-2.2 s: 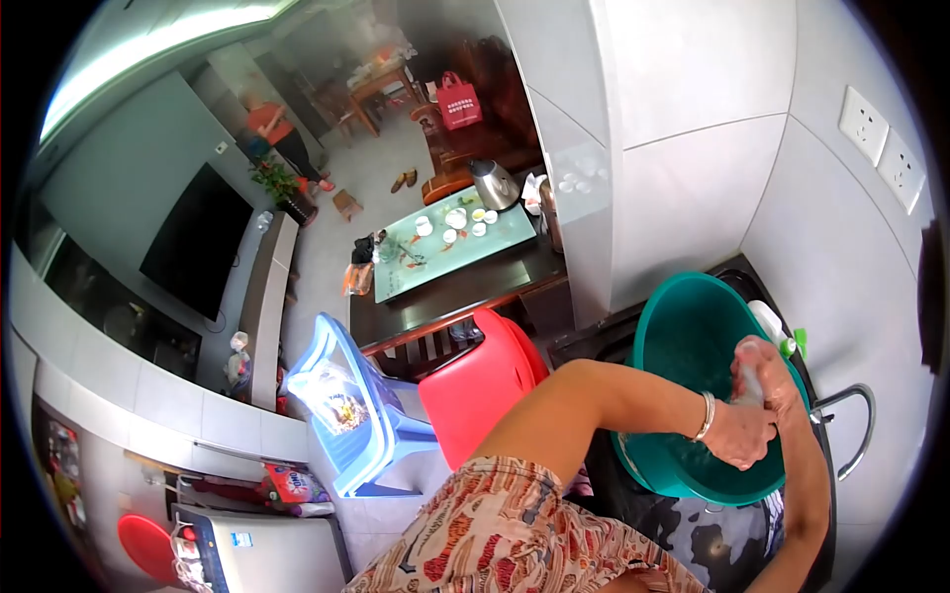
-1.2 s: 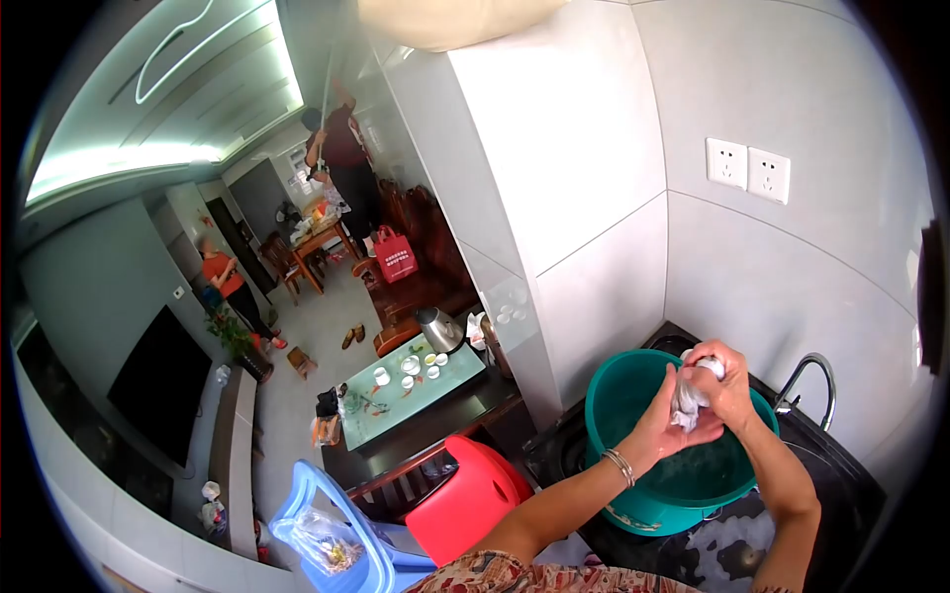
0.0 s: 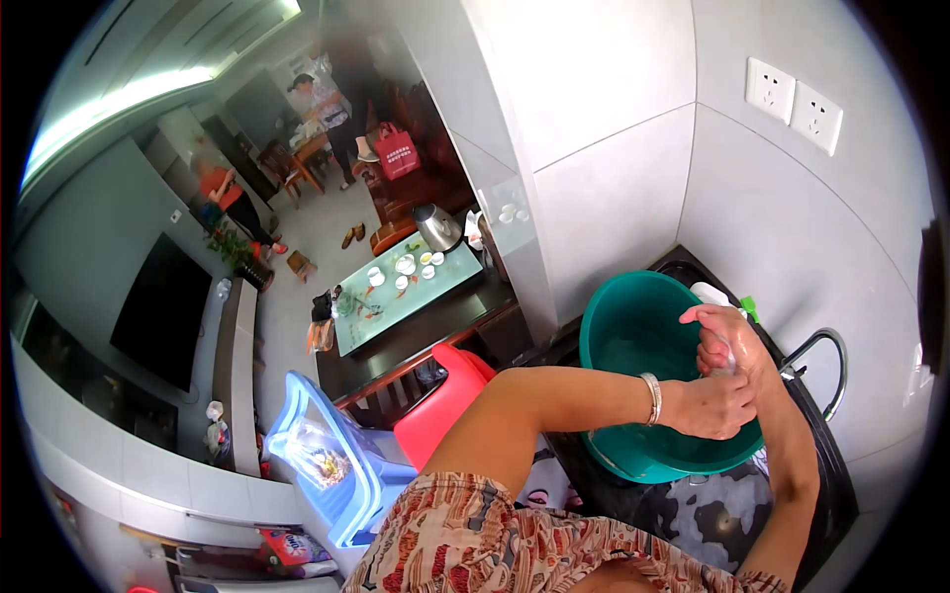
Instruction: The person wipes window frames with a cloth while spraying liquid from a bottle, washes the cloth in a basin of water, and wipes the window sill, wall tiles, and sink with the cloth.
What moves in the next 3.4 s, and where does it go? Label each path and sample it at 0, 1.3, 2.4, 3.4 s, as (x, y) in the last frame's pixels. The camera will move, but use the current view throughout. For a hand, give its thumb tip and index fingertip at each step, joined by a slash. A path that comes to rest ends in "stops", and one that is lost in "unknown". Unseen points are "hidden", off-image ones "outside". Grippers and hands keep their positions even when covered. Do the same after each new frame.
white cloth: (724, 360) (689, 365) (361, 536) outside
left hand: (726, 422)/(721, 413) (718, 420)/(721, 415) (356, 552)/(363, 534) outside
right hand: (705, 309)/(694, 319) (665, 348)/(658, 327) (371, 516)/(350, 509) outside

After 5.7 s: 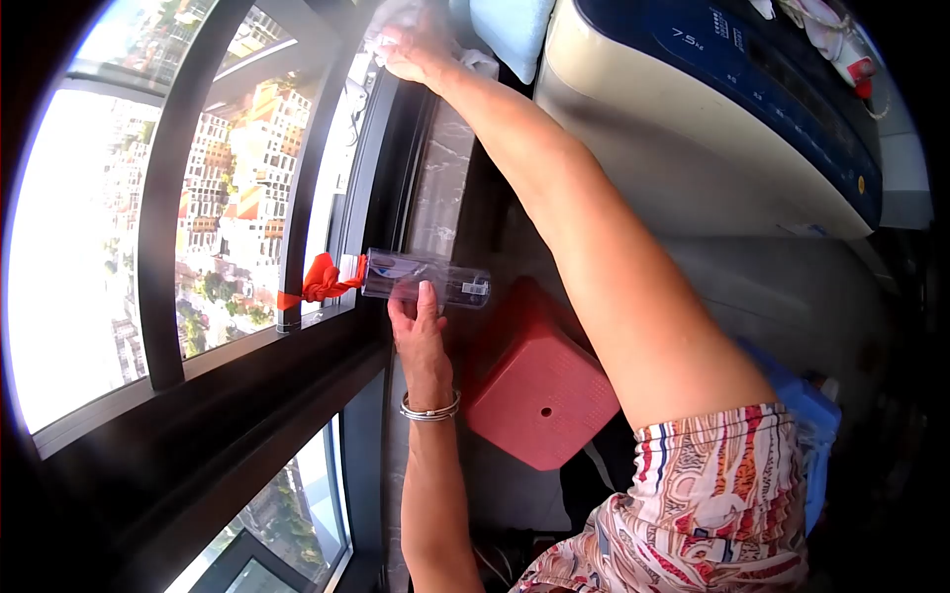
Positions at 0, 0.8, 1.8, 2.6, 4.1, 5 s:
white cloth: (398, 30) (386, 275) (454, 155) (381, 339) (354, 502) (353, 427)
clear plastic bottle with red ribbon: (423, 280) (428, 379) (409, 307) (417, 273) stops
left hand: (422, 280)/(413, 276) (389, 391)/(421, 364) (395, 314)/(409, 296) (461, 363)/(448, 337) (406, 533)/(387, 533) (408, 531)/(390, 535)
right hand: (400, 51)/(387, 45) (362, 293)/(343, 294) (417, 79)/(442, 51) (389, 409)/(383, 355) (368, 521)/(361, 515) unknown

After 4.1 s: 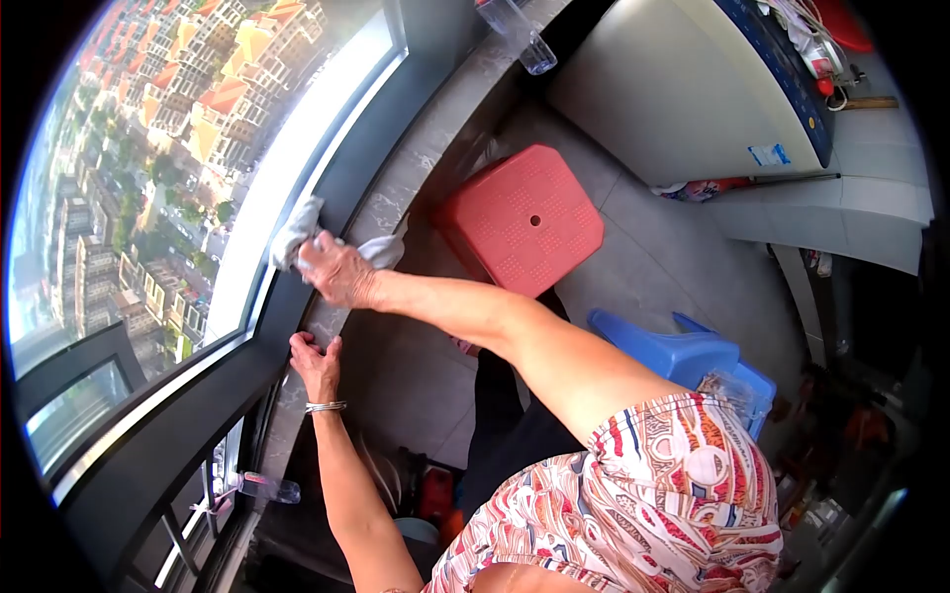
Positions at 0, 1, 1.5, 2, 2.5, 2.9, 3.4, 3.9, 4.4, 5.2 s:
white cloth: (309, 237) (387, 115) (433, 62) (371, 17) (348, 92) (249, 91) (360, 139) outside (399, 87) (257, 345)
left hand: (335, 337)/(308, 335) (335, 343)/(310, 342) (336, 346)/(311, 343) (337, 340)/(312, 338) (338, 341)/(313, 339) (337, 340)/(311, 338) (334, 343)/(308, 345) (336, 344)/(312, 342) (337, 342)/(312, 343) (336, 418)/(317, 406)

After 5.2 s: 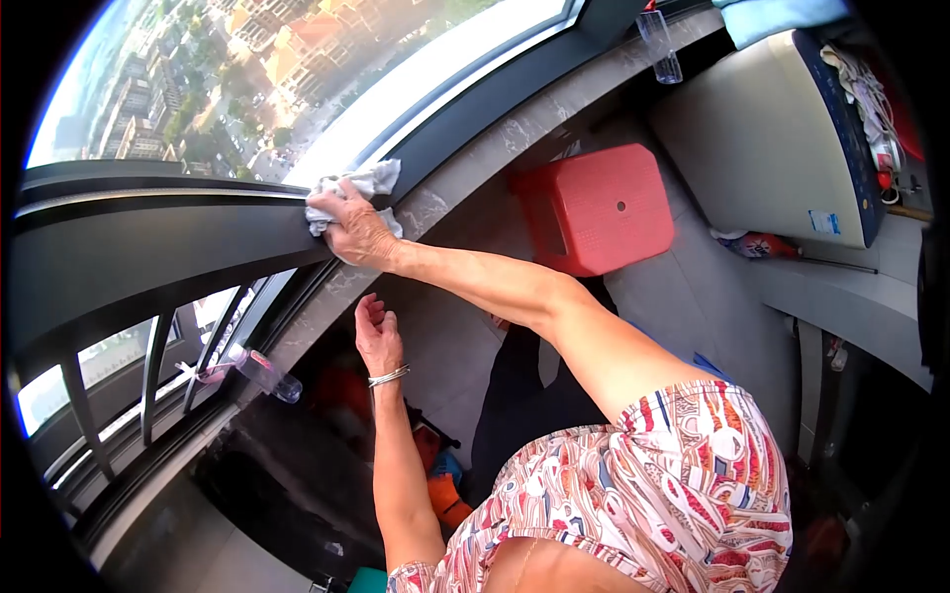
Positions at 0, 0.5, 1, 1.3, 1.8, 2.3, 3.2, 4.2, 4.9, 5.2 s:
white cloth: (353, 200) hidden (366, 181) (483, 95) (545, 53) (369, 240) (179, 392) (156, 448) (176, 348) (259, 379)
clear plastic bottle with pink ribbon: (269, 375) (269, 375) (269, 375) (269, 375) (269, 375) (269, 375) (226, 459) (244, 397) (233, 410) (233, 410)
left hand: (388, 314)/(373, 296) (266, 279)/(232, 271) (251, 267)/(235, 264) (248, 271)/(239, 274) (252, 271)/(238, 272) (317, 395)/(295, 377) (227, 478)/(232, 448) (270, 409)/(273, 398) (136, 428)/(131, 419) (149, 417)/(146, 407)

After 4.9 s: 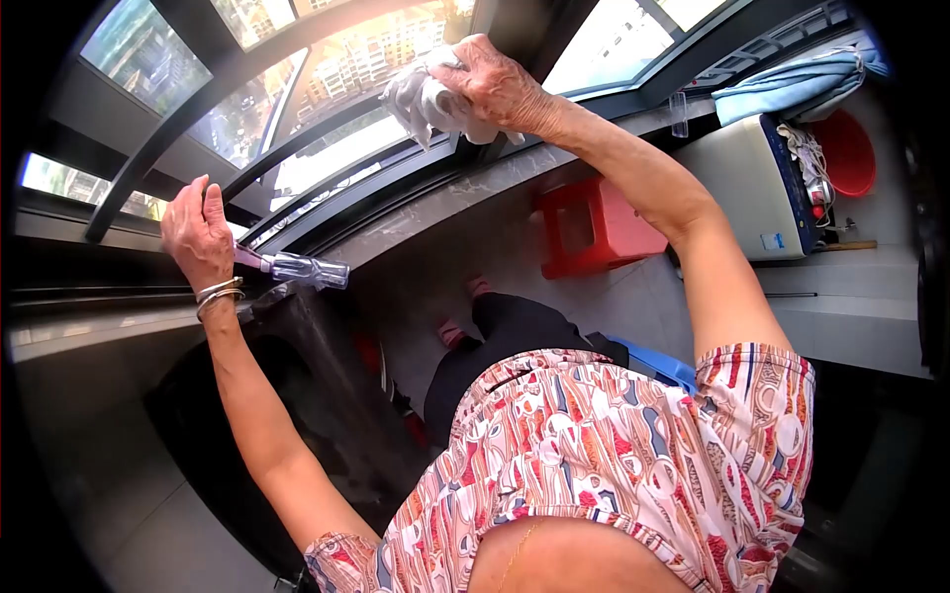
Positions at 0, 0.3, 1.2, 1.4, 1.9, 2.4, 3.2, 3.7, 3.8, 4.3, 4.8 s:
white cloth: (435, 101) (416, 210) (408, 200) (456, 167) (330, 204) (371, 39) (278, 171) (243, 43) (205, 114) (310, 135) (267, 178)
left hand: (213, 186)/(204, 180) (232, 194)/(210, 201) (252, 200)/(218, 216) (256, 208)/(225, 215) (257, 194)/(252, 179) (247, 204)/(239, 169) (244, 212)/(249, 158) (240, 217)/(236, 172) (234, 225)/(235, 178) (240, 216)/(243, 176) (231, 208)/(231, 180)
right hand: (461, 92)/(434, 70) (411, 186)/(405, 184) (417, 182)/(399, 175) (422, 143)/(425, 135) (299, 218)/(300, 215) (369, 44)/(364, 42) (276, 186)/(278, 183) (242, 83)/(233, 68) (217, 144)/(199, 136) (323, 74)/(322, 69) (273, 210)/(265, 204)

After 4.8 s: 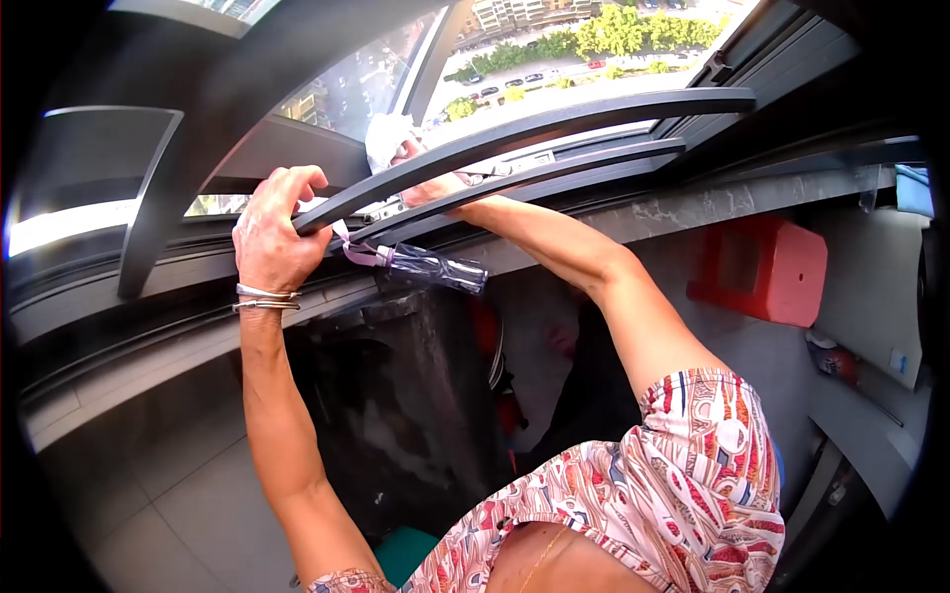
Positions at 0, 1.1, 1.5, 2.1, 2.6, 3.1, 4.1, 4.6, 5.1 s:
white cloth: (387, 144) (441, 200) (589, 192) (457, 232) (336, 293) (656, 214) (460, 305) (366, 345) hidden
clear plastic bottle with pink ribbon: (433, 268) (433, 268) (433, 268) (415, 283) (406, 288) (454, 241) (392, 269) (392, 269) hidden
left hand: (320, 218)/(317, 186) (318, 217)/(318, 191) (476, 311)/(432, 294) (461, 317)/(479, 302) (422, 314)/(462, 306) (506, 245)/(499, 242) (519, 432)/(500, 414) (475, 445)/(462, 438) (481, 455)/(453, 459)
right hand: (392, 184)/(383, 175) (475, 222)/(467, 220) (602, 228)/(595, 216) (477, 276)/(475, 266) (391, 272)/(378, 283) (672, 241)/(664, 214) (487, 293)/(461, 280) (350, 350)/(338, 352) unknown

